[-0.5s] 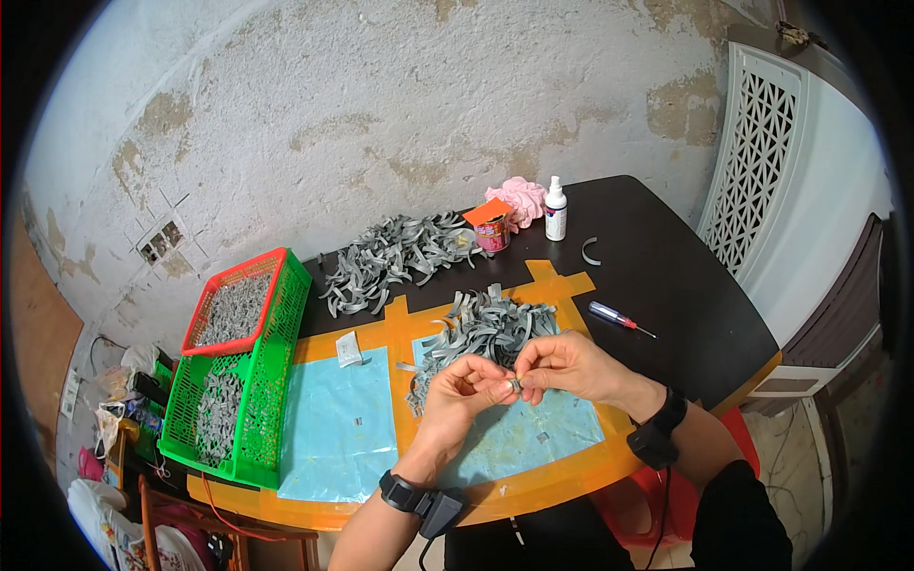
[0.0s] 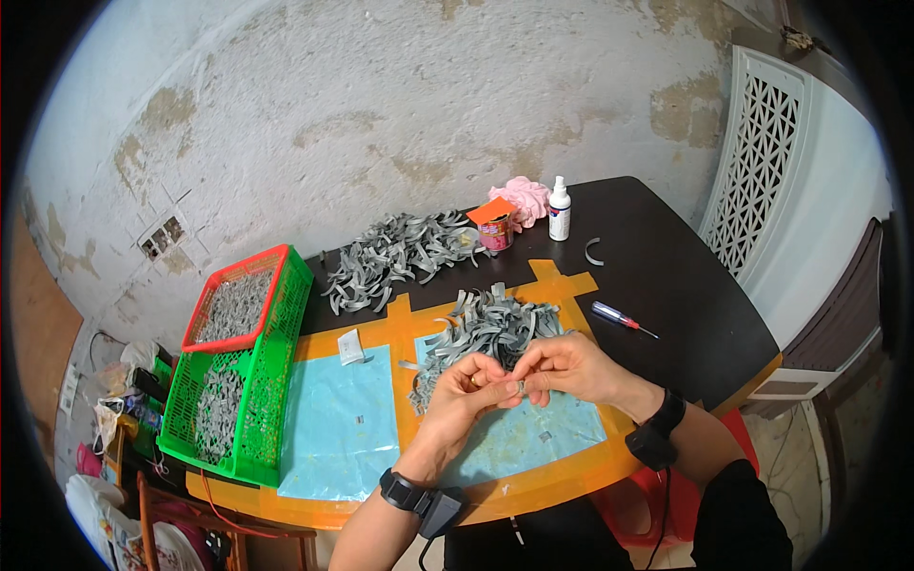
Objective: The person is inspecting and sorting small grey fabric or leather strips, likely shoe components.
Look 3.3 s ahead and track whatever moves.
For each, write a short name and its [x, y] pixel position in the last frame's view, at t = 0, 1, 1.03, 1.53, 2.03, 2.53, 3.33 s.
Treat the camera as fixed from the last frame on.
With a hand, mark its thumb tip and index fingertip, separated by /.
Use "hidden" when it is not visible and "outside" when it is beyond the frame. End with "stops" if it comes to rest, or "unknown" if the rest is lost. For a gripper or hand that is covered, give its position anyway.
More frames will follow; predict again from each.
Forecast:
small curved grey strip: [520, 385] [505, 363] [503, 363] [519, 365] [525, 380] [515, 381] [521, 386]
left hand: [513, 382]/[502, 376] [509, 375]/[511, 349] [508, 376]/[511, 352] [515, 375]/[514, 358] [521, 390]/[521, 373] stops
right hand: [528, 382]/[521, 378] [534, 368]/[530, 366] [533, 369]/[529, 368] [532, 365]/[527, 351] [538, 372]/[534, 372] stops

